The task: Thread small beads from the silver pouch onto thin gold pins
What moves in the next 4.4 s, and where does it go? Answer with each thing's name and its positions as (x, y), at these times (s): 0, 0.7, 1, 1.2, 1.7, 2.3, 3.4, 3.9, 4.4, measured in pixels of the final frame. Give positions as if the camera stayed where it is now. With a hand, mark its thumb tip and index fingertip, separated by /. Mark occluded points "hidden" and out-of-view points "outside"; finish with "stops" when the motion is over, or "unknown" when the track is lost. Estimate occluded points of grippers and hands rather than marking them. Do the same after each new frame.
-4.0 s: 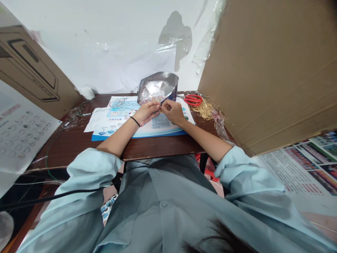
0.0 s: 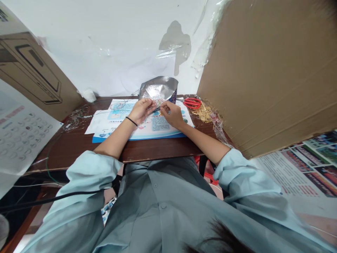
thin beading wire: (157, 107) (148, 101) (149, 99) (149, 99) (151, 99) hidden hidden (159, 110) hidden
left hand: (154, 99)/(150, 102) (135, 95)/(127, 98) (136, 99)/(130, 98) (130, 99)/(128, 100) (137, 95)/(124, 102) (106, 79)/(107, 93) (162, 117)/(163, 110) (163, 114)/(159, 111) (148, 109)/(150, 112)
right hand: (161, 108)/(161, 110) (164, 107)/(165, 108) (167, 103)/(167, 106) (170, 101)/(168, 103) (174, 97)/(173, 99) (170, 103)/(170, 105) (161, 109)/(159, 109) (156, 112)/(159, 112) (162, 107)/(165, 108)

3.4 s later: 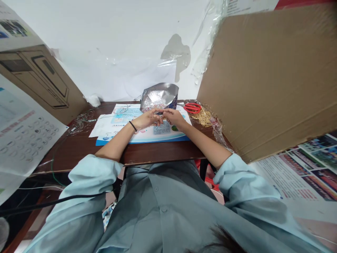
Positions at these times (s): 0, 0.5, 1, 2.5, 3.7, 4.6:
left hand: (163, 121)/(165, 115) (164, 118)/(160, 115) (150, 114)/(152, 116) (159, 112)/(155, 113) (162, 115)/(160, 114) (162, 115)/(160, 114)

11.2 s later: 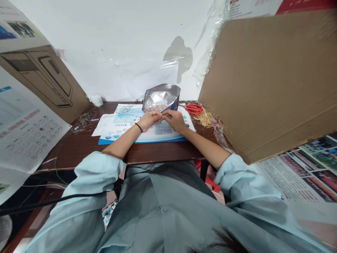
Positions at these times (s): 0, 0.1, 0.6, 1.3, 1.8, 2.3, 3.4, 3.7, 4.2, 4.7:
left hand: (166, 116)/(161, 117) (166, 115)/(161, 117) (156, 104)/(152, 108) (136, 96)/(133, 98) (119, 93)/(115, 95) unknown
right hand: (163, 117)/(161, 117) (163, 116)/(161, 117) (163, 116)/(162, 118) (170, 113)/(169, 115) (173, 112)/(172, 112) (174, 114)/(172, 114) (162, 118)/(163, 121) stops

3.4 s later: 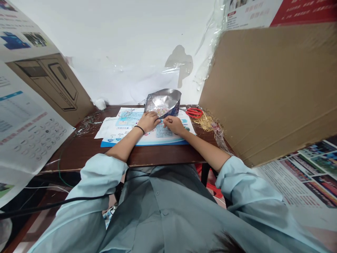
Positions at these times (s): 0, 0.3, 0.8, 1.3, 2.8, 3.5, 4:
left hand: (159, 120)/(160, 121) (158, 119)/(160, 118) (160, 118)/(162, 118) (156, 113)/(159, 112) (166, 120)/(163, 119) stops

